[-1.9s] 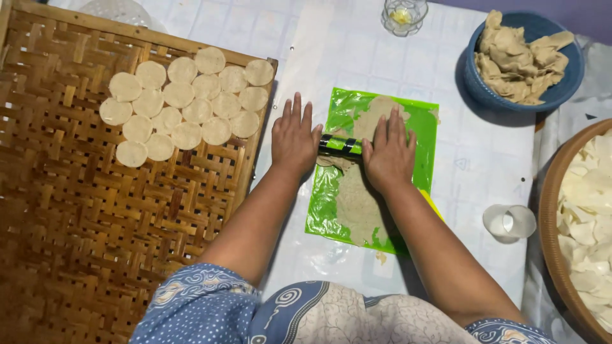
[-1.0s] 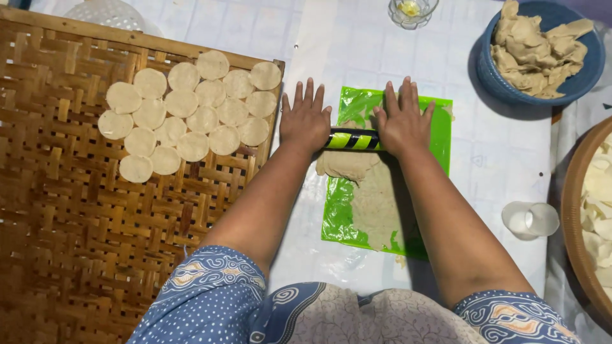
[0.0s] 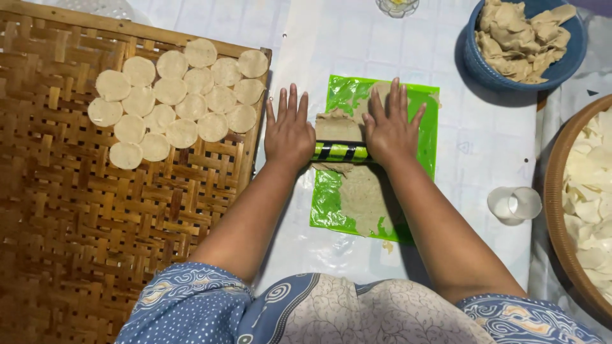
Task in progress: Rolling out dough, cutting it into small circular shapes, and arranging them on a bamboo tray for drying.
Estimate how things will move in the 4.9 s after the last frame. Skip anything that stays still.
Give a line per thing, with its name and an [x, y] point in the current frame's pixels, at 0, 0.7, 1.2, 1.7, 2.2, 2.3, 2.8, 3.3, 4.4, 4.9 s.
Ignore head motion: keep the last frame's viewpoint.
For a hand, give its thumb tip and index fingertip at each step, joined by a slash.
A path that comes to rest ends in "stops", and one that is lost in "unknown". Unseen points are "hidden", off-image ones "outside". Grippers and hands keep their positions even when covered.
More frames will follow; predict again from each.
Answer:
green and black striped rolling pin: [341, 152] [345, 189] [349, 169] [348, 132] [351, 135] [350, 138] [357, 151] [349, 168] [347, 195] [339, 240]
sheet of beige dough: [361, 170] [368, 159] [369, 152] [358, 162] [363, 162] [364, 162] [365, 166] [364, 152] [367, 150] [367, 161]
left hand: [308, 123]/[304, 94] [303, 200]/[310, 173] [316, 174]/[314, 149] [325, 98]/[315, 78] [329, 107]/[314, 86] [329, 119]/[313, 96] [327, 90]/[313, 65] [315, 136]/[313, 108] [317, 161]/[312, 133] [307, 246]/[309, 217]
right hand: [365, 113]/[374, 91] [372, 200]/[387, 171] [372, 185]/[390, 161] [372, 97]/[389, 75] [376, 111]/[399, 90] [373, 123]/[397, 103] [402, 91]/[425, 72] [382, 133]/[394, 110] [380, 160]/[387, 141] [361, 258]/[369, 226]

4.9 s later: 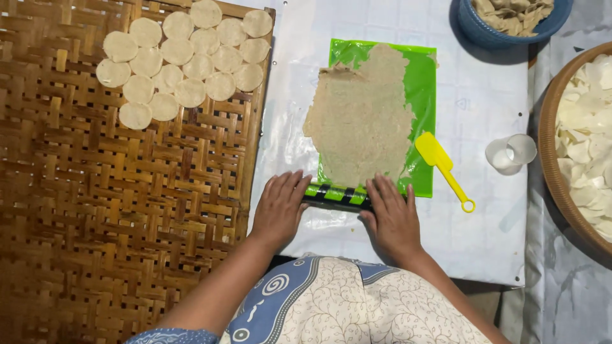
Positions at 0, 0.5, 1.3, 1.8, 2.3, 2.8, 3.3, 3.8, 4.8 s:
green and black striped rolling pin: [338, 196] [344, 133] [339, 89] [338, 93] [333, 69] [329, 69] [338, 48] [338, 80] [336, 41]
sheet of beige dough: [361, 119] [357, 116] [344, 126] [337, 129] [338, 129] [333, 124] [343, 125] stops
left hand: [308, 205]/[309, 176] [309, 143]/[310, 118] [316, 53]/[304, 31] [313, 99]/[305, 72] [313, 41]/[304, 32] [309, 49]/[300, 32] [309, 19]/[301, 6] [315, 76]/[308, 54] outside
right hand: [360, 212]/[366, 180] [364, 164]/[376, 132] [353, 60]/[367, 40] [344, 112]/[357, 84] [348, 53]/[359, 41] [342, 60]/[362, 43] [361, 61]/[361, 44] [352, 82]/[368, 64] [366, 59]/[365, 42]

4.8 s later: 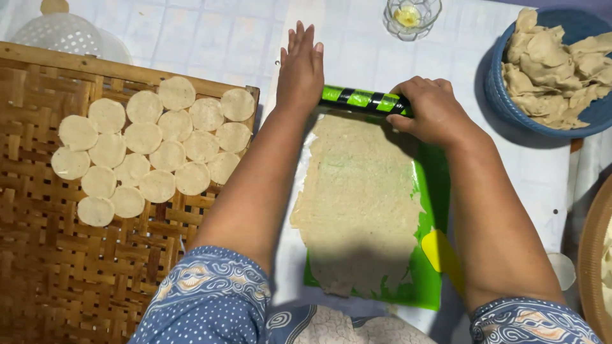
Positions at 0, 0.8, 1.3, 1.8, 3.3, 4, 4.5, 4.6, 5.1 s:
green and black striped rolling pin: [361, 100] [364, 116] [360, 124] [366, 92] [361, 171] [359, 221] [359, 228] [358, 234] [352, 278]
sheet of beige dough: [359, 199] [359, 202] [356, 204] [363, 193] [366, 199] [369, 184] [371, 183] [370, 186] [376, 211]
left hand: [318, 45]/[310, 27] [337, 84]/[323, 61] [337, 95]/[324, 71] [330, 27]/[317, 10] [325, 125]/[314, 88] [329, 198]/[325, 167] [327, 185]/[324, 151] [320, 196]/[320, 164] [317, 265]/[313, 232]
right hand: [397, 124]/[397, 100] [390, 84]/[406, 67] [382, 101]/[400, 79] [395, 114]/[397, 89] [394, 195]/[396, 165] [382, 202]/[393, 175] [396, 192]/[410, 164] [393, 200]/[404, 174] [383, 271]/[395, 239]

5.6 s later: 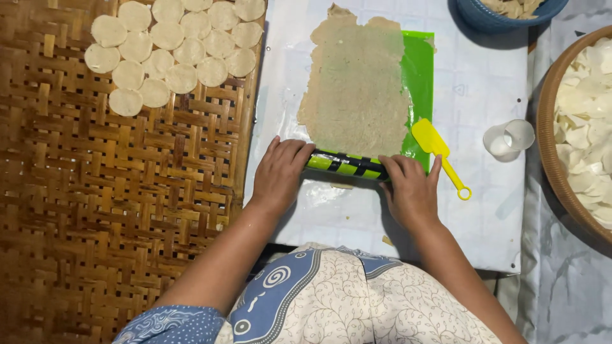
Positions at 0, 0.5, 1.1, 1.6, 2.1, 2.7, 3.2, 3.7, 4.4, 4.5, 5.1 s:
green and black striped rolling pin: [346, 165] [345, 122] [343, 149] [352, 179] [356, 152] [349, 105] [351, 87] [344, 50] [345, 87] [325, 84] [281, 81]
yellow plastic spatula: [440, 155] [440, 155] [440, 155] [440, 155] [440, 155] [440, 155] [440, 155] [438, 159] [435, 164] [435, 168] [425, 128]
sheet of beige dough: [354, 97] [348, 87] [353, 86] [367, 97] [367, 97] [353, 86] [346, 101] [346, 107] [352, 110] stops
left hand: [302, 163]/[314, 144] [320, 87]/[310, 69] [318, 151]/[311, 123] [314, 193]/[316, 165] [311, 165]/[316, 135] [330, 76]/[314, 56] [320, 78]/[314, 59] [318, 11]/outside [320, 118]/[305, 83] [312, 122]/[288, 96] [289, 126]/[269, 100]
right hand: [383, 187]/[380, 156] [367, 91]/[379, 72] [364, 146]/[379, 118] [399, 200]/[394, 172] [404, 174]/[401, 145] [370, 88]/[386, 69] [358, 103]/[377, 78] [361, 15]/outside [436, 186]/[452, 171] [438, 188]/[451, 176] [433, 139]/[435, 133]

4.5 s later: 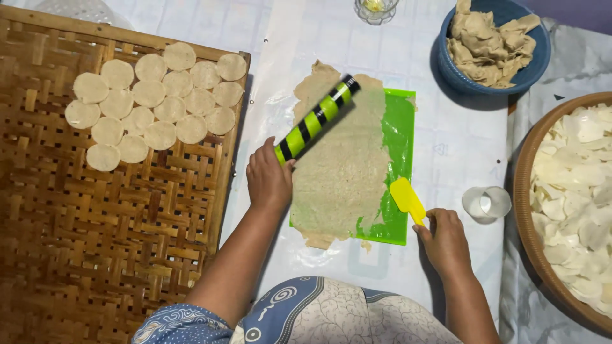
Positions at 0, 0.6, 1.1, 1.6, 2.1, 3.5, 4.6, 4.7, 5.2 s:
green and black striped rolling pin: [308, 129] [266, 126] [259, 128] [258, 125] [257, 126] [257, 133] [261, 131] stops
yellow plastic spatula: [414, 208] [401, 174] [339, 119] [318, 94] [311, 116] [299, 203] [328, 90] [324, 106] [330, 73]
clump of dough scraps: hidden hidden hidden hidden hidden hidden [309, 84] [304, 92] [312, 66]
left hand: [295, 164]/[273, 140] [271, 170]/[253, 146] [271, 180]/[259, 159] [270, 177]/[258, 155] [268, 177]/[257, 155] [268, 186]/[257, 165] stops
right hand: [416, 229]/[429, 217] [408, 185]/[411, 178] [335, 123]/[342, 117] [319, 94]/[330, 86] [310, 122]/[318, 120] [316, 219]/[312, 206] [340, 101]/[330, 87] [337, 114]/[325, 100] [342, 85]/[334, 74]

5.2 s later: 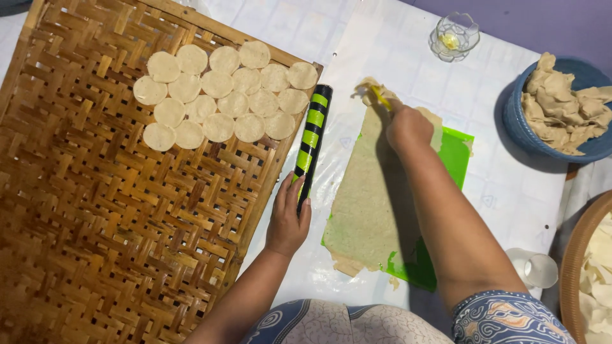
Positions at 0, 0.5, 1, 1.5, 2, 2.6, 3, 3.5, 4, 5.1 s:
yellow plastic spatula: [384, 101] [402, 101] [422, 93] [431, 115] [451, 108] [486, 116] [419, 96] [439, 128] [468, 239] [441, 141]
clump of dough scraps: [368, 91] [373, 97] [377, 91] [377, 91] [377, 91] [377, 91] [376, 82] [420, 105] [455, 214] hidden
left hand: [307, 200]/[304, 177] [307, 200]/[304, 176] [307, 198]/[304, 175] [307, 198]/[304, 175] [306, 197]/[303, 175] [309, 201]/[306, 177] [365, 129]/[367, 97] [400, 136]/[413, 106] [425, 231]/[440, 218] [382, 142]/[384, 127]
right hand: [394, 115]/[387, 103] [411, 109]/[409, 107] [425, 101]/[427, 98] [435, 121]/[438, 122] [457, 115]/[455, 114] [489, 113]/[502, 116] [424, 91]/[428, 90] [446, 133]/[447, 132] [470, 237]/[473, 257] [448, 159]/[443, 133]

